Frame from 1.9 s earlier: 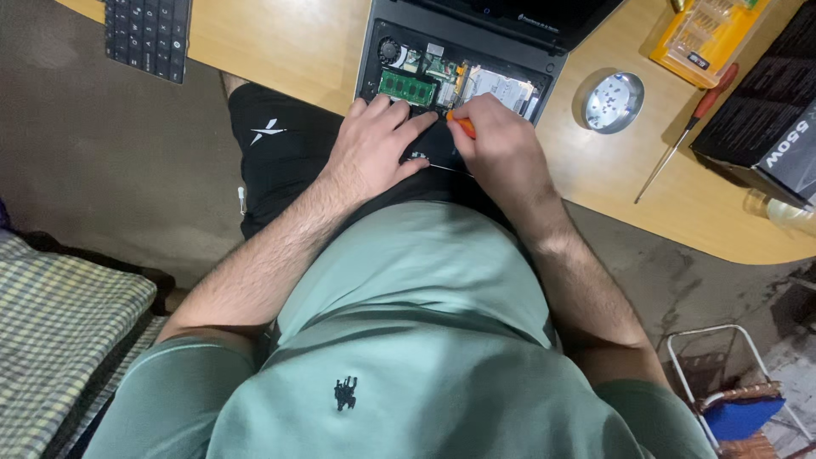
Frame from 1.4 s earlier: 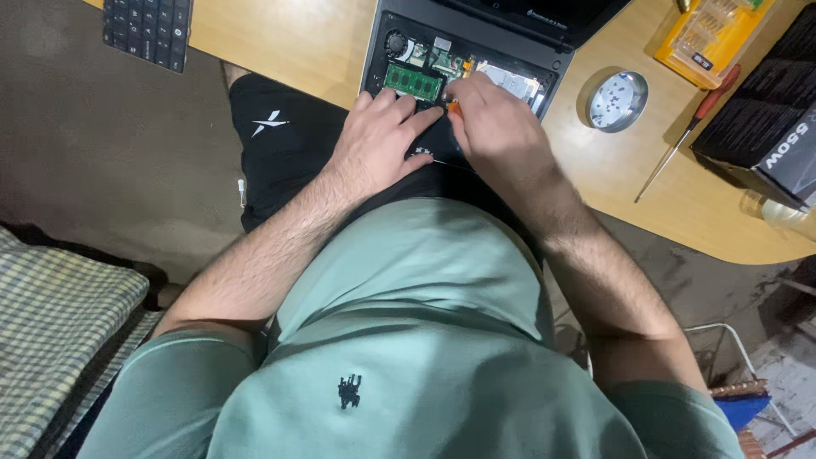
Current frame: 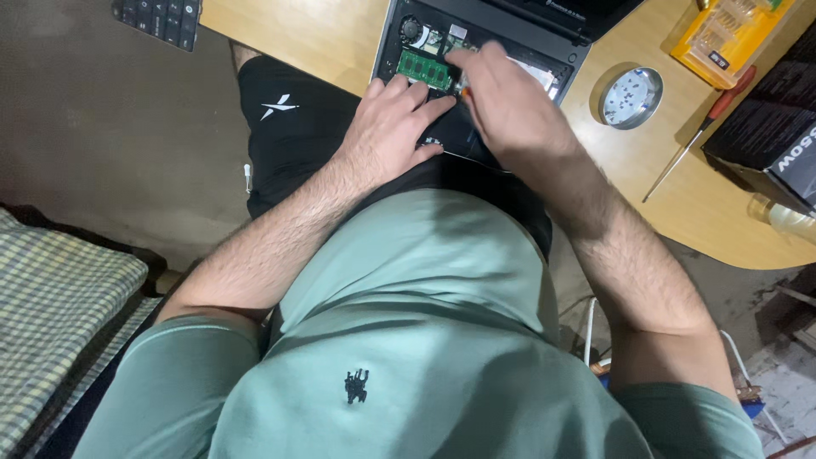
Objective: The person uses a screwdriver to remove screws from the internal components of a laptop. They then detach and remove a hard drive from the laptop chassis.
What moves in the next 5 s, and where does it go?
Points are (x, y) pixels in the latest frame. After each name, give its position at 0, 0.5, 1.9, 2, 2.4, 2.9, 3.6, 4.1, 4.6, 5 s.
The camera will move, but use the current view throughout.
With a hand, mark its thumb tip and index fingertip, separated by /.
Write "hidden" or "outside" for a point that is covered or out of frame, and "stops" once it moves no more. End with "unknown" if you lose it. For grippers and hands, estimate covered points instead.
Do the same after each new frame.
small orange-handled screwdriver: (465, 92) (466, 92) (470, 91) (468, 92) (473, 91) (471, 89) (480, 94) (499, 95) (532, 111) (530, 137)
left hand: (437, 150)/(448, 98) (439, 149)/(446, 93) (440, 152)/(440, 99) (440, 150)/(439, 97) (440, 149)/(439, 96) (440, 150)/(440, 96) (439, 149)/(439, 97) (451, 131)/(439, 94) (468, 97)/(461, 95) (497, 118)/(499, 121)
right hand: (468, 91)/(450, 56) (472, 97)/(453, 66) (472, 94)/(459, 53) (481, 98)/(453, 61) (482, 97)/(461, 58) (464, 94)/(467, 61) (469, 92)/(466, 71) (497, 98)/(489, 61) (513, 99)/(526, 108) (497, 146)/(514, 109)

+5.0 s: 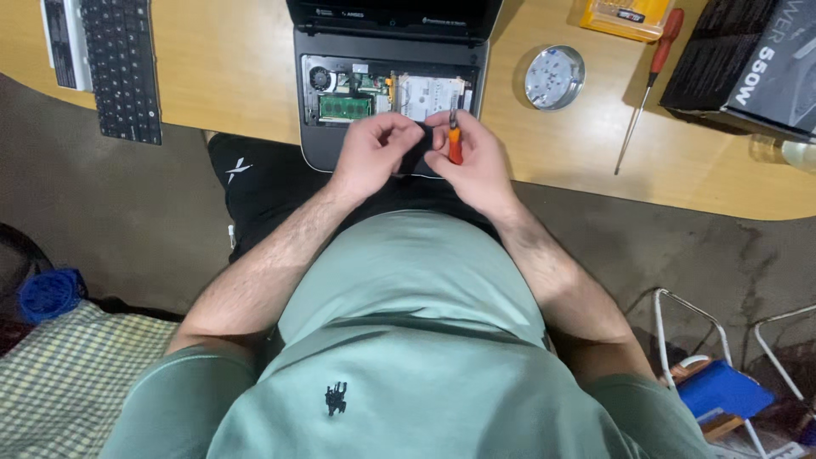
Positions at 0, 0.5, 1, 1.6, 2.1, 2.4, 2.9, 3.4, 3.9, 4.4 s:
small orange-handled screwdriver: (455, 140) (456, 146) (578, 100) (500, 128) (419, 124) (410, 126) (402, 124) (395, 122) stops
left hand: (415, 132)/(419, 133) (417, 136)/(439, 134) (417, 166)/(423, 157) (399, 162)/(389, 126) (404, 178)/(386, 128) (404, 176)/(389, 128) (402, 175)/(386, 138) (402, 176)/(385, 137) (402, 174)/(387, 129) (403, 173)/(387, 128)
right hand: (428, 157)/(431, 120) (441, 136)/(441, 132) (564, 83)/(572, 83) (486, 125)/(480, 107) (413, 128)/(407, 114) (410, 129)/(400, 117) (387, 124)/(392, 111) (378, 128)/(390, 89) (393, 122)/(369, 90) (394, 132)/(371, 97)

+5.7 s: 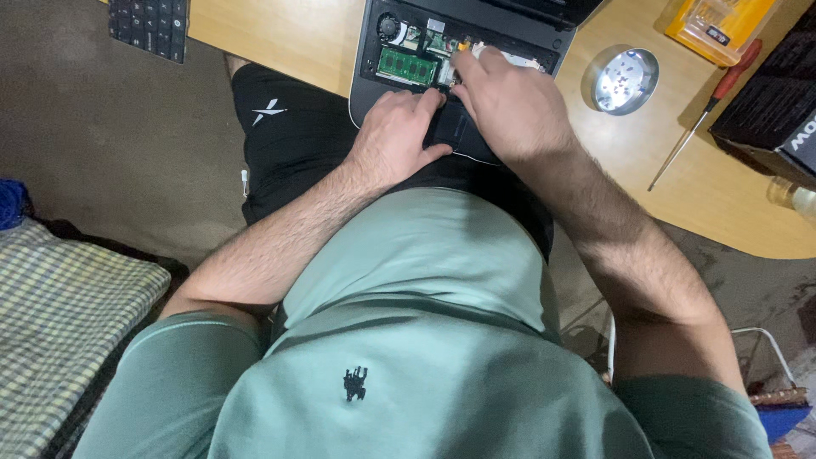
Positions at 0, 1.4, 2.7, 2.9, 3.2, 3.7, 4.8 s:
small orange-handled screwdriver: hidden (472, 92) (463, 92) (459, 90) (459, 91) (467, 91) (488, 99)
right hand: (457, 91)/(464, 64) (478, 99)/(455, 67) (449, 97)/(461, 50) (472, 93)/(442, 63) (464, 95)/(445, 64) (445, 100)/(471, 55) (485, 105)/(477, 70)

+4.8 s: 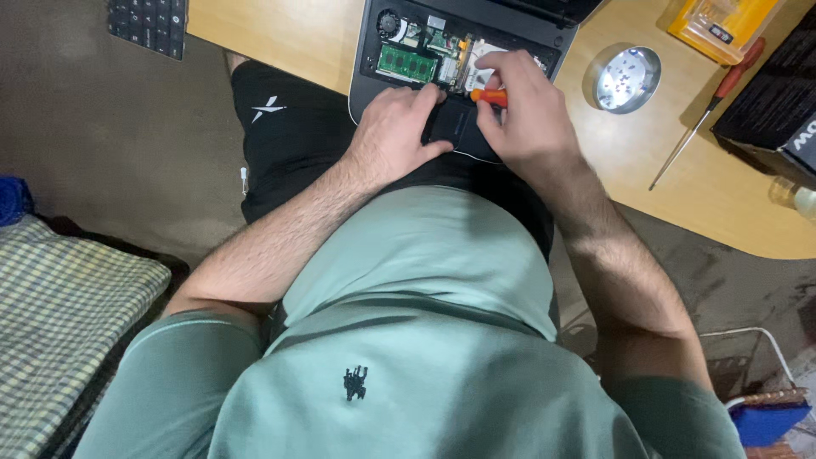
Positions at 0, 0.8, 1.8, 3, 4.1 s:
small orange-handled screwdriver: (491, 97) (501, 100) (563, 162) (532, 45) (501, 29)
left hand: (451, 149)/(436, 100) (445, 107)/(436, 83) (622, 94)/(619, 87) (459, 104)/(458, 52) (468, 106)/(477, 53)
right hand: (487, 103)/(479, 68) (492, 102)/(497, 67) (556, 146)/(559, 140) (514, 38)/(527, 29) (487, 33)/(495, 13)

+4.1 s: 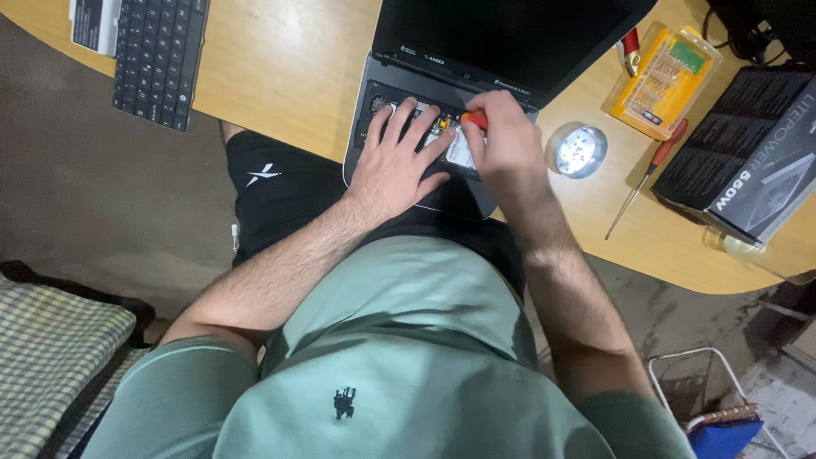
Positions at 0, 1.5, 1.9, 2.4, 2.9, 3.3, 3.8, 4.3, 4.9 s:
small orange-handled screwdriver: (474, 119) hidden hidden (462, 115) (461, 117) (460, 115) (458, 112) (480, 117) (476, 119)
right hand: (463, 121)/(469, 106) (457, 117)/(457, 89) (453, 114)/(444, 93) (465, 119)/(450, 97) (442, 123)/(454, 83) (446, 108)/(472, 74) (460, 120)/(442, 83) (481, 128)/(469, 99) (473, 127)/(468, 98)

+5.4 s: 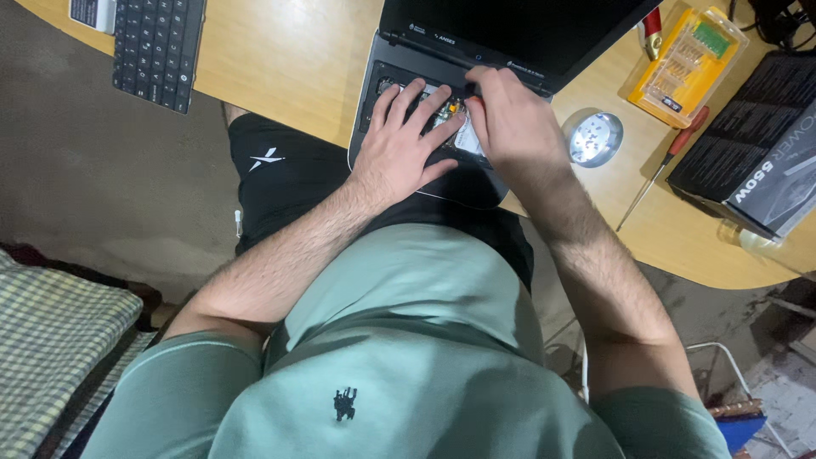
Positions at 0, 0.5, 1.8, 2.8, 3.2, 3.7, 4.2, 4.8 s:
small orange-handled screwdriver: (482, 102) (477, 101) (526, 132) (561, 205) (559, 206) (567, 184) (562, 158) (559, 156)
left hand: (455, 160)/(459, 115) (455, 161)/(457, 120) (458, 147)/(450, 121) (591, 154)/(600, 149) (556, 186)/(540, 184) (493, 190)/(484, 182) (495, 181)/(507, 146) (498, 180)/(510, 144)
right hand: (469, 102)/(470, 78) (457, 114)/(474, 68) (509, 124)/(534, 99) (551, 192)/(557, 198) (550, 187)/(555, 190) (552, 174)/(562, 171) (545, 149)/(554, 148) (545, 149)/(554, 147)

